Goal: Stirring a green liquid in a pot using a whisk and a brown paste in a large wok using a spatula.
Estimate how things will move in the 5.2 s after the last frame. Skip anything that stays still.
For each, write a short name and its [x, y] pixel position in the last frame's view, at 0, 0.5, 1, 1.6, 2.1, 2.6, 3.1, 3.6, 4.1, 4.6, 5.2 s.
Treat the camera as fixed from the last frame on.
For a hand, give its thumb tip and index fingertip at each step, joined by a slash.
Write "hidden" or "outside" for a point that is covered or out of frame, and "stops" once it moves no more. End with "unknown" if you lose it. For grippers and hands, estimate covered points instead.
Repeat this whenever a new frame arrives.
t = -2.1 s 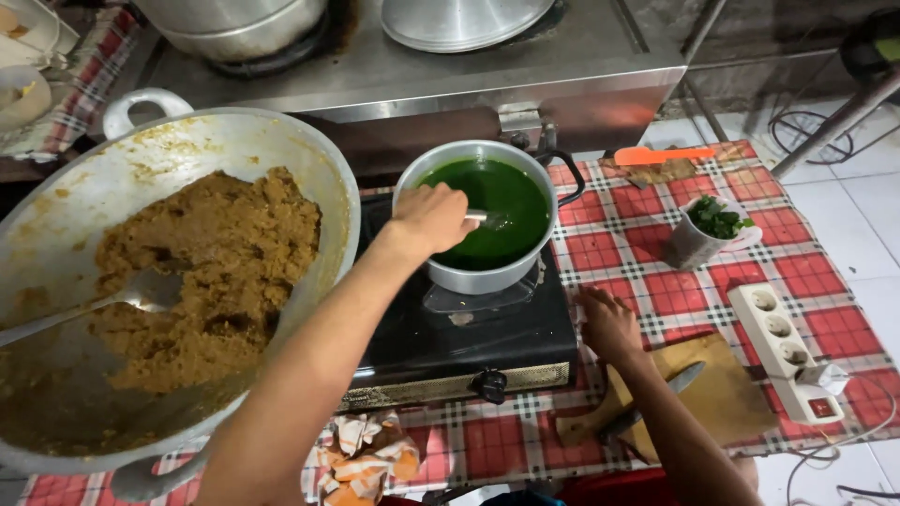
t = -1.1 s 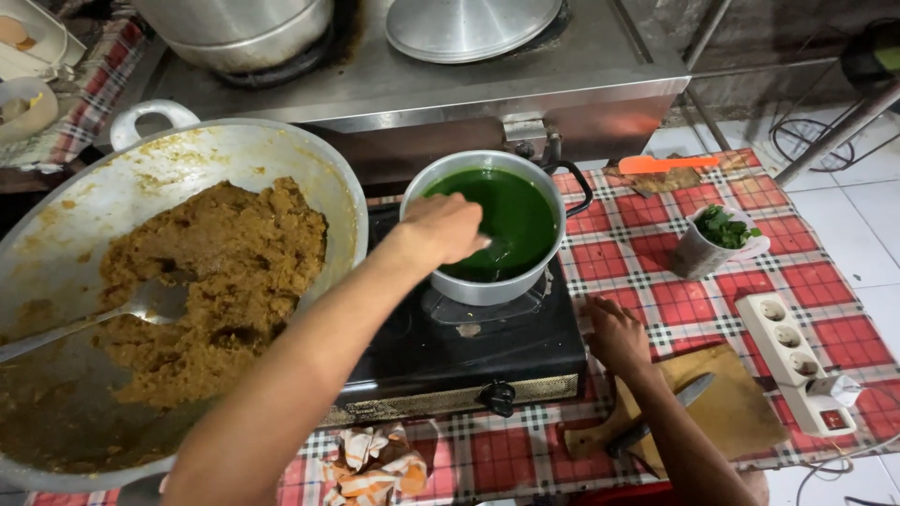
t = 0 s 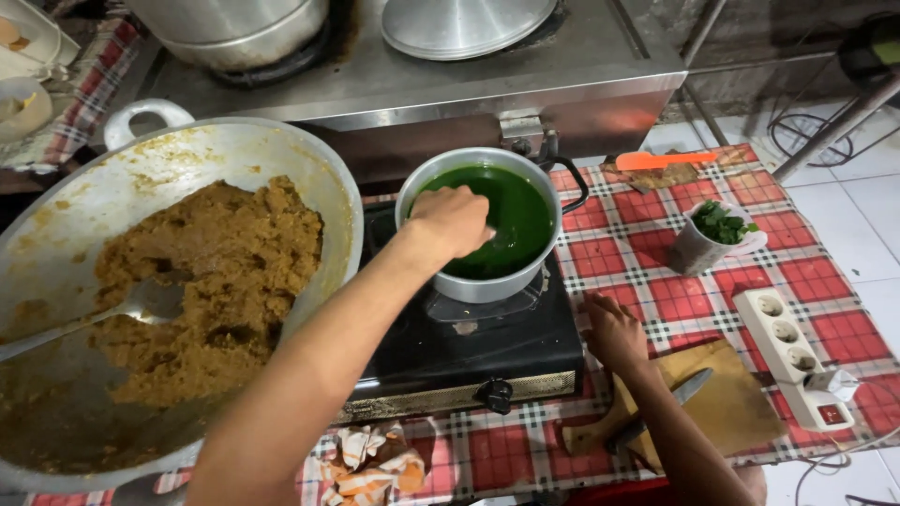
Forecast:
metal wire whisk: [494, 235] [462, 184] [493, 239] [460, 184] [486, 235] [453, 181] [494, 231] [447, 197] [495, 220] [427, 222] [489, 212]
left hand: [490, 235]/[472, 229] [434, 197]/[424, 201] [485, 244]/[470, 239] [434, 202]/[433, 208] [477, 240]/[466, 237] [418, 213]/[424, 216] [478, 241]/[474, 232] [422, 208]/[419, 205] [479, 235]/[469, 226] [411, 223]/[403, 219] [473, 222]/[463, 218]

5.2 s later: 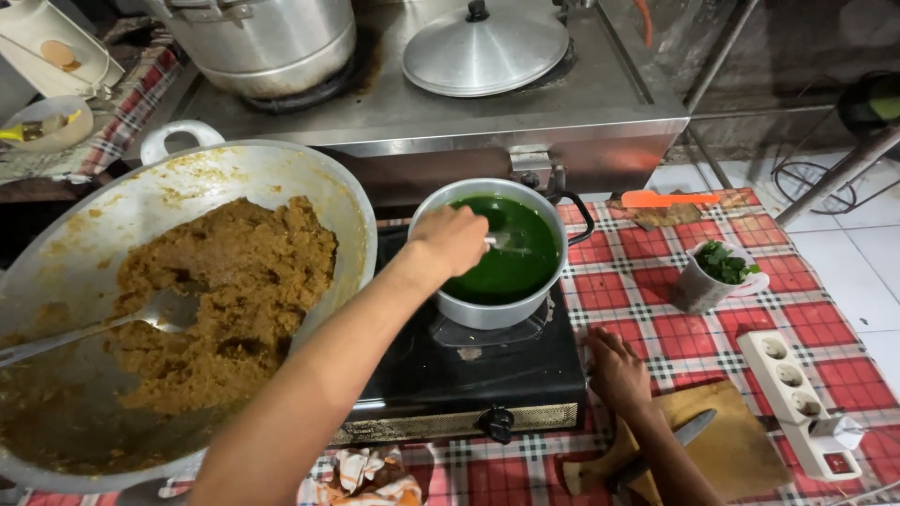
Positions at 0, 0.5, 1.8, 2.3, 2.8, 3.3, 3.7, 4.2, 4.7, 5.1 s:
metal wire whisk: [496, 242] [450, 230] hidden [502, 227] [446, 266] [506, 246] hidden hidden hidden [500, 246]
left hand: [481, 250]/[471, 246] [433, 253]/[424, 253] [441, 288]/[433, 276] [488, 232]/[475, 234] [430, 260]/[424, 254] [493, 252]/[488, 246] [456, 251]/[448, 251] [485, 249]/[484, 252] [463, 271]/[464, 278] [489, 254]/[477, 251]
right hand: [590, 368]/[580, 340] [592, 363]/[581, 330] [592, 361]/[583, 326] [594, 359]/[584, 328] [607, 247]/[598, 229] [595, 229]/[584, 208] stops

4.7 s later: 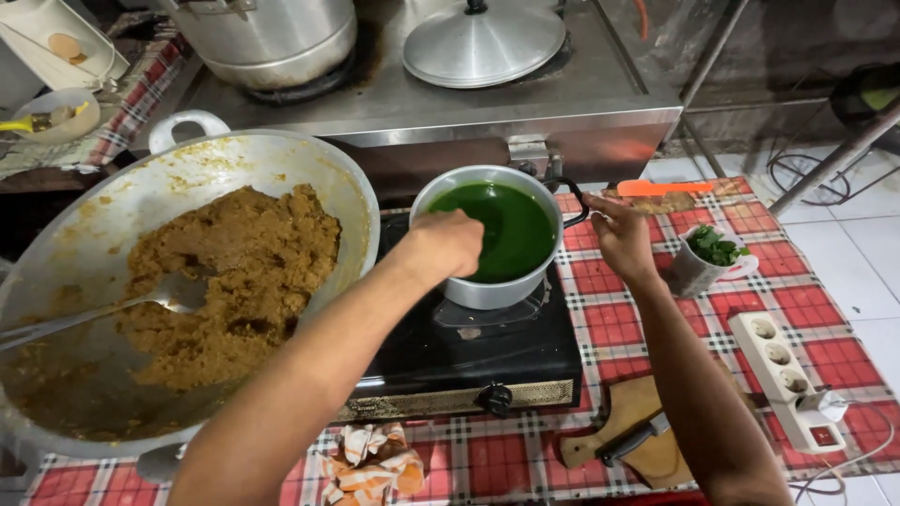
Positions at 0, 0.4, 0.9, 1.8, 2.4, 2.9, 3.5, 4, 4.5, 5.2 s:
metal wire whisk: hidden [499, 231] [488, 220] [466, 200] [489, 209] [506, 216] [502, 215] [500, 214] hidden hidden
left hand: [462, 254]/[464, 261] [488, 238]/[476, 236] [432, 240]/[428, 239] [446, 207]/[442, 202] [448, 249]/[448, 247] [484, 207]/[485, 218] [459, 253]/[460, 262] [481, 208]/[481, 210] [428, 239]/[428, 240] [473, 212]/[475, 223]

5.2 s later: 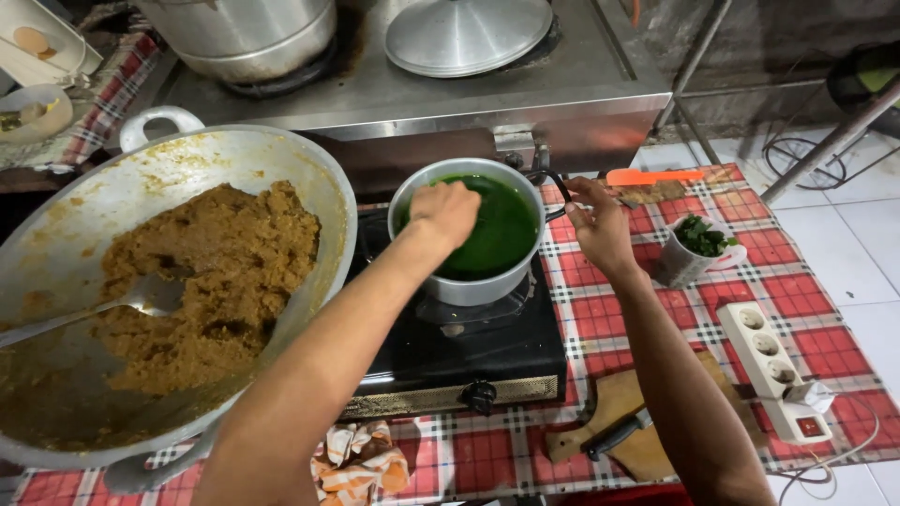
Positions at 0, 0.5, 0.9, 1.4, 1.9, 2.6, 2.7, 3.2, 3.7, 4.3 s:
metal wire whisk: hidden hidden [483, 222] [421, 229] [489, 218] hidden hidden hidden hidden [441, 201]
left hand: [454, 208]/[457, 219] [421, 249]/[420, 246] [475, 230]/[462, 220] [413, 232]/[406, 219] [476, 220]/[471, 213] [441, 260]/[445, 252] [464, 257]/[462, 248] [424, 194]/[424, 201] [454, 249]/[459, 251] [424, 214]/[421, 203]

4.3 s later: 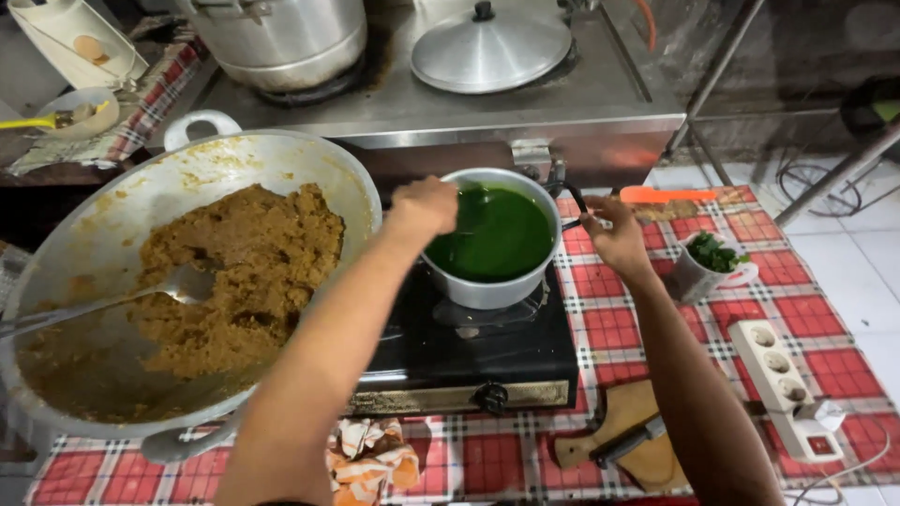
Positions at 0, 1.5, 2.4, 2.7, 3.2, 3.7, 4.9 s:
metal wire whisk: [461, 208] [493, 247] hidden hidden [466, 212] [475, 259] [495, 225]
left hand: [445, 219]/[442, 209] [487, 259]/[473, 242] [448, 249]/[450, 251] [491, 250]/[489, 246] [451, 221]/[437, 212] [473, 263]/[463, 248] [487, 231]/[473, 222]

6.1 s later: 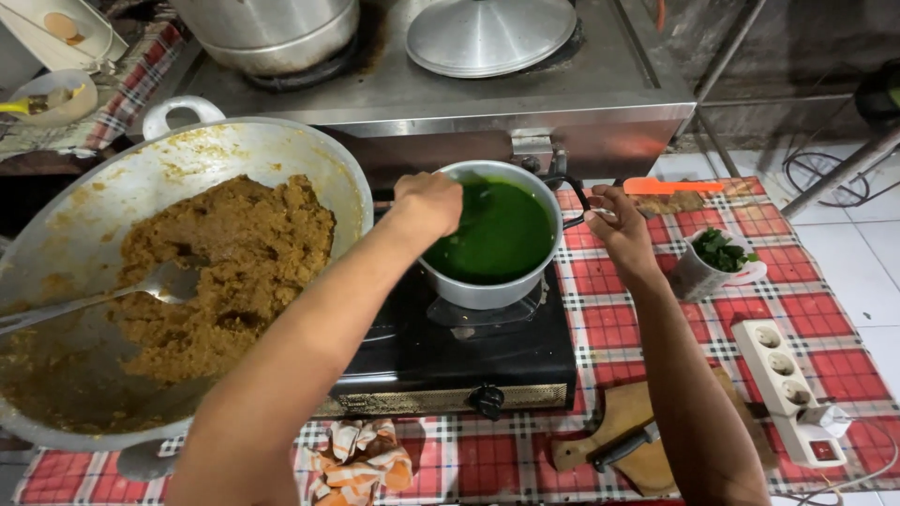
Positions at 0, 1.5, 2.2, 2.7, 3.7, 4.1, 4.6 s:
metal wire whisk: [468, 201] [500, 216] [439, 196] [432, 211] [440, 218] stops
left hand: [442, 218]/[440, 212] [490, 225]/[484, 220] [426, 203]/[417, 197] [415, 211]/[407, 208] [416, 215]/[414, 217] stops
right hand: [588, 216]/[597, 188] [588, 214]/[593, 190] [587, 214]/[593, 190] [579, 279]/[579, 276] [484, 424]/[481, 416] [495, 423]/[479, 412] [496, 426]/[476, 409]

